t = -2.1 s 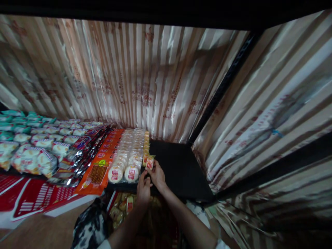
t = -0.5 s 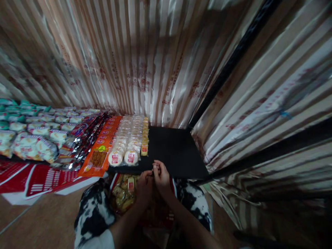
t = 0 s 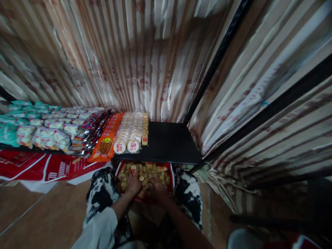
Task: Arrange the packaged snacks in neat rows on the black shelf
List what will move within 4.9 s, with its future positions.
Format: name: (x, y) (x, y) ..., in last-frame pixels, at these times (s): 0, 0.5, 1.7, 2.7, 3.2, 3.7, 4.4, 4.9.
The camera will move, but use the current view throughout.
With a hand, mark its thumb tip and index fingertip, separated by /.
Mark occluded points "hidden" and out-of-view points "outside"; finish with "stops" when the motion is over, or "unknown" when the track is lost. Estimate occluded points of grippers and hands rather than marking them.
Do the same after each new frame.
small yellow snack packet with red label: hidden hidden hidden (151, 152) (145, 146) stops
left hand: (138, 182)/(139, 172) (135, 185)/(137, 177) (134, 171)/(136, 165) (150, 157)/(148, 153) (145, 154)/(145, 148) (145, 155)/(146, 146) (134, 172)/(133, 166) (135, 174)/(134, 171)
right hand: (152, 187)/(147, 184) (152, 185)/(148, 183) (154, 170)/(154, 166) (153, 152)/(153, 149) (148, 144)/(147, 138) (147, 145)/(149, 139) (146, 171)/(144, 167) (146, 175)/(144, 170)

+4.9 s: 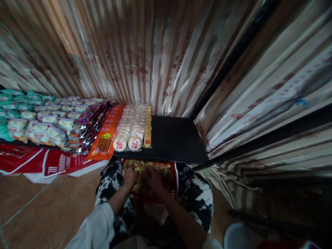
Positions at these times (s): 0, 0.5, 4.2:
small yellow snack packet with red label: hidden (147, 170) (154, 112)
left hand: (137, 172)/(136, 169) (143, 169)/(140, 167) (142, 170)/(144, 168)

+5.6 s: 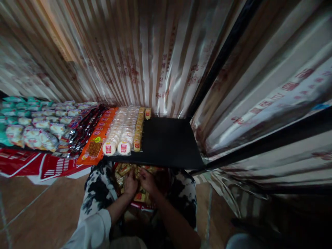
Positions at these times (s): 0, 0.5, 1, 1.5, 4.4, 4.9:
small yellow snack packet with red label: hidden hidden (132, 177) (141, 169) (146, 116) (146, 116)
left hand: (133, 178)/(133, 169) (131, 175)/(133, 171) (128, 174)/(129, 176) (140, 166)/(140, 163) (135, 175)/(141, 171) (124, 166)/(125, 161)

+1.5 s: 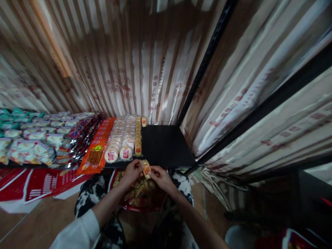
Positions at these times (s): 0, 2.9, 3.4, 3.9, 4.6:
small yellow snack packet with red label: (146, 169) (143, 124) stops
left hand: (146, 166)/(144, 165) (140, 177)/(144, 173) (125, 172)/(126, 168) unknown
right hand: (149, 172)/(147, 168) (145, 166)/(142, 165) (131, 178)/(127, 172) (132, 174)/(128, 172) (140, 185)/(139, 185)

